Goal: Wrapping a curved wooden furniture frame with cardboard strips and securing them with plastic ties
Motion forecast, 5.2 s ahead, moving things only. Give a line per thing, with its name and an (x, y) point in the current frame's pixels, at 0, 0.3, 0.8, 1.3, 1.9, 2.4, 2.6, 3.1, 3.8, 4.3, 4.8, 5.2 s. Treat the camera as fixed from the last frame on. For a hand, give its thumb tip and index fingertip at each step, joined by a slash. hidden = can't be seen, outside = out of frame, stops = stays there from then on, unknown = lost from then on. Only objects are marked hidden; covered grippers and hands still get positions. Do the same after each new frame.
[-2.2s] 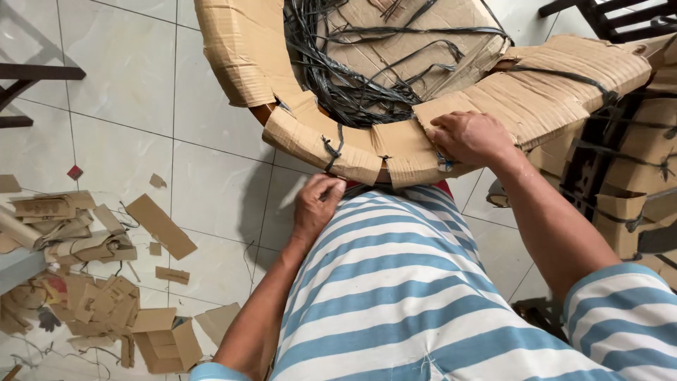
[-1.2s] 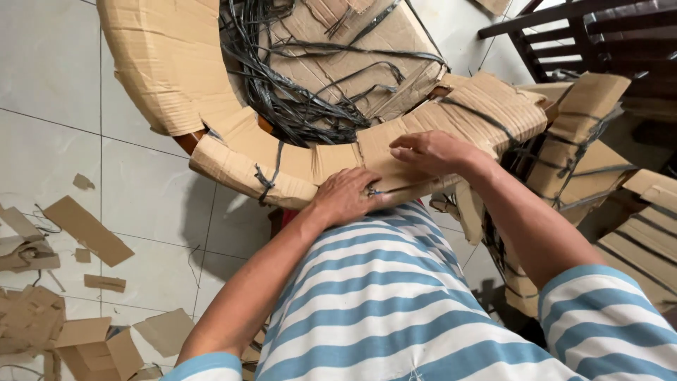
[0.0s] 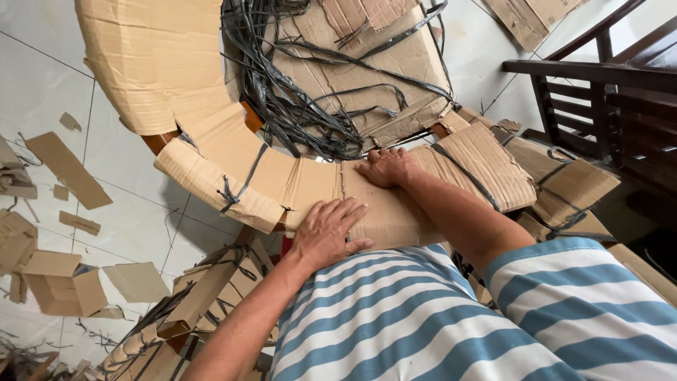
black plastic tie strip: (360, 89) (360, 89) (360, 89) (360, 89) (360, 89) (360, 89) (360, 89) (353, 101) (372, 198) (376, 231) (381, 229) (382, 227)
creased brown cardboard sheet: (397, 201) (397, 203) (400, 192) (404, 190) (403, 188) (403, 179) (404, 179) (404, 193) (408, 211) (412, 215) (418, 215) (418, 206)
left hand: (372, 244)/(367, 208) (370, 242)/(364, 210) (365, 244)/(367, 208) (359, 236)/(364, 211) (374, 238)/(366, 209) (374, 232)/(364, 204) (377, 232)/(365, 202) (376, 239)/(367, 210) (375, 249)/(372, 204) (372, 248)/(378, 217) (376, 248)/(378, 213) (371, 224)/(373, 208)
right hand: (354, 164)/(370, 160) (355, 165)/(367, 159) (394, 243)/(378, 196) (394, 246)/(377, 203) (379, 191)/(375, 186) (388, 98)/(390, 85) (398, 94)/(396, 78) (376, 110)/(376, 110) (384, 242)/(387, 241) (393, 285)/(389, 284) stops

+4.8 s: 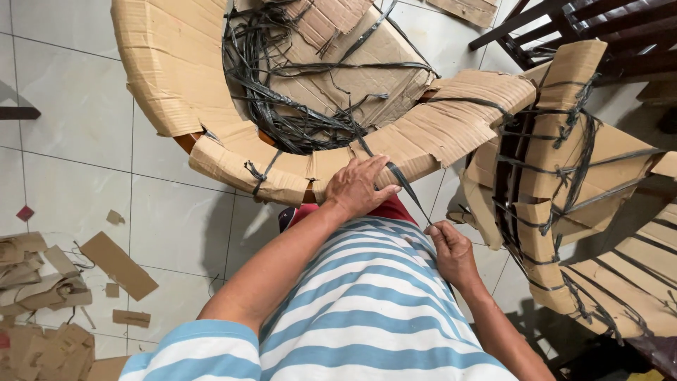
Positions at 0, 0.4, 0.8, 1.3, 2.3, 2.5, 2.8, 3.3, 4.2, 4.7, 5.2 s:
black plastic tie strip: (396, 173) (398, 174) (393, 176) (382, 184) (337, 189) (319, 187) (351, 173) (388, 191) (392, 196) (408, 188) (411, 191)
creased brown cardboard sheet: (423, 143) (422, 141) (426, 146) (422, 159) (382, 150) (374, 148) (382, 148) (436, 153) (425, 155) (431, 152) (432, 152)
left hand: (396, 189)/(387, 160) (384, 171)/(384, 165) (388, 144)/(367, 144) (391, 132)/(374, 144) (409, 140)/(387, 153) (398, 143)/(378, 155) (392, 141)/(376, 153) (407, 177)/(413, 153) (411, 191)/(414, 183) (410, 191)/(407, 186) (409, 196)/(405, 189)
right hand: (433, 227)/(425, 230) (431, 226)/(422, 230) (432, 223)/(425, 229) (429, 218)/(422, 224) (412, 168)/(390, 170) (391, 171)/(385, 168) (415, 180)/(404, 180) (410, 180)/(401, 185) (393, 213)/(387, 205) (417, 197)/(414, 194) (425, 203)/(419, 203)

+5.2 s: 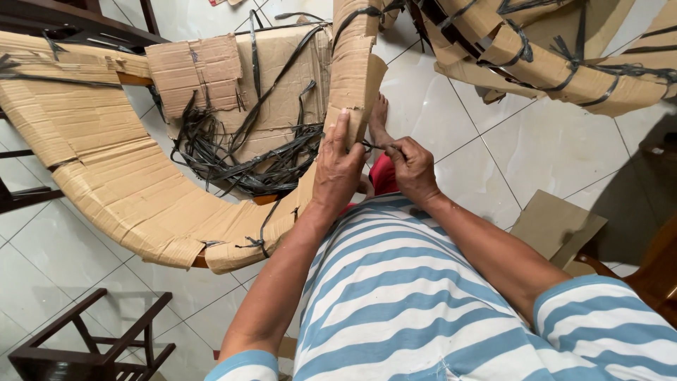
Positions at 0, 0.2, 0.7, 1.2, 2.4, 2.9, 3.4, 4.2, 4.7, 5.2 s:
black plastic tie strip: (370, 146) (370, 150) (365, 148) (364, 142) (354, 145) (354, 141) (359, 140) (370, 144) (367, 139) (365, 132)
left hand: (370, 152)/(359, 152) (369, 150)/(360, 149) (369, 146)/(362, 147) (369, 144)/(363, 144) (343, 136)/(343, 137) (346, 140)/(344, 143) (342, 140)/(341, 149) (349, 130)/(352, 137) (367, 144)/(367, 138) (368, 143)/(367, 138)
right hand: (388, 145)/(384, 150) (389, 153)/(388, 156) (366, 161)/(363, 158) (367, 134)/(367, 141) (361, 145)/(356, 154) (368, 136)/(366, 140) (380, 140)/(381, 147) (395, 144)/(395, 154) (367, 143)/(372, 153) (360, 126)/(357, 132)

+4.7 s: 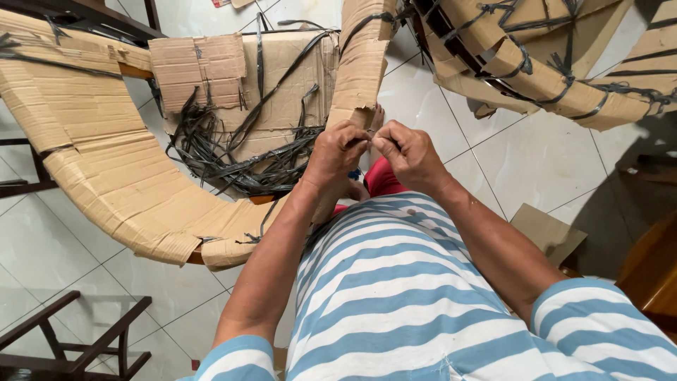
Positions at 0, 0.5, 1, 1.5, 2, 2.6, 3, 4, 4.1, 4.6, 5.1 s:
black plastic tie strip: (371, 137) (369, 130) (364, 123) (361, 124) (365, 130) (370, 135) (370, 131) (345, 135) (348, 134) (354, 134) (370, 130)
left hand: (370, 143)/(371, 137) (371, 142)/(371, 136) (374, 134)/(368, 136) (362, 130)/(358, 114) (351, 127)/(342, 113) (364, 131)/(355, 116) (374, 130)/(369, 119) (304, 123)/(314, 124) (329, 133)/(336, 132) (376, 141)/(378, 139) (363, 130)/(365, 127)
right hand: (374, 139)/(378, 149) (365, 124)/(361, 130) (372, 127)/(368, 134) (356, 134)/(358, 137) (373, 128)/(367, 134) (394, 114)/(389, 135) (373, 128)/(378, 135) (379, 137)/(376, 147) (379, 135)/(376, 145) (370, 136)/(366, 144) (380, 139)/(382, 149)

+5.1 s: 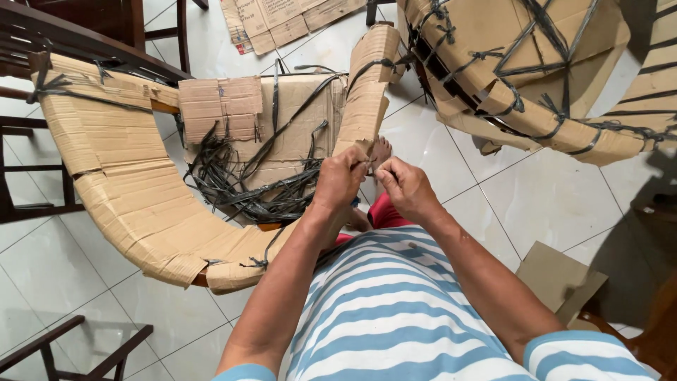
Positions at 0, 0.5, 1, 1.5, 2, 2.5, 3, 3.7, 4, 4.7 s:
black plastic tie strip: (370, 164) (357, 157) (358, 158) (357, 153) (359, 154) (358, 168) (356, 163) (354, 167) (358, 169) (363, 170)
left hand: (365, 164)/(367, 161) (360, 164)/(359, 166) (361, 162)/(361, 164) (352, 152)/(349, 147) (349, 170)/(343, 137) (349, 173)/(342, 139) (350, 167)/(349, 169) (352, 176)/(348, 179) (346, 177)/(344, 182) (344, 177)/(343, 180)
right hand: (379, 172)/(381, 181) (362, 161)/(360, 154) (367, 166)/(364, 165) (357, 165)/(358, 162) (360, 162)/(363, 158) (353, 174)/(351, 165) (356, 172)/(356, 176) (357, 175)/(358, 173) (367, 174)/(368, 175) (373, 174)/(375, 179)

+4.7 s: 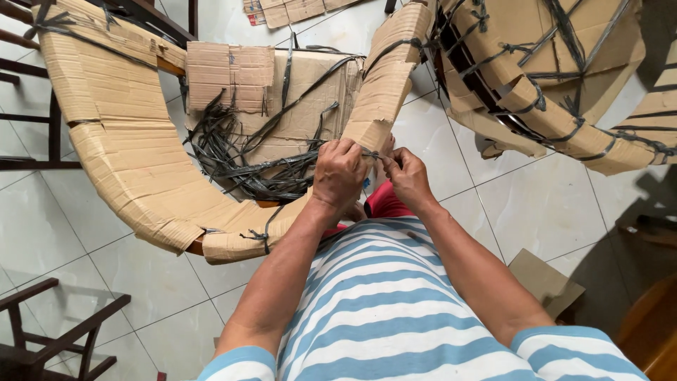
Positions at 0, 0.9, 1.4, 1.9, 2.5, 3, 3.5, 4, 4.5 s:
black plastic tie strip: (373, 155) (361, 140) stops
creased brown cardboard sheet: (377, 114) (377, 114) (377, 114) (377, 114) (380, 108) (383, 112) (383, 109) (383, 110) (394, 116)
left hand: (358, 157)/(356, 160) (306, 241)/(287, 230) (269, 250)/(237, 233) (299, 228)/(276, 216) (217, 218)/(167, 228) (206, 228)/(152, 228) (203, 228)/(149, 226) (215, 209)/(163, 206) (370, 77)/(367, 84)
right hand: (386, 158)/(387, 164) (341, 214)/(330, 209) (314, 202)/(314, 189) (312, 199)/(319, 193) (388, 84)/(421, 50) (397, 82)/(414, 37) (393, 77)/(405, 34) (392, 75)/(408, 34) (382, 71)/(407, 33)

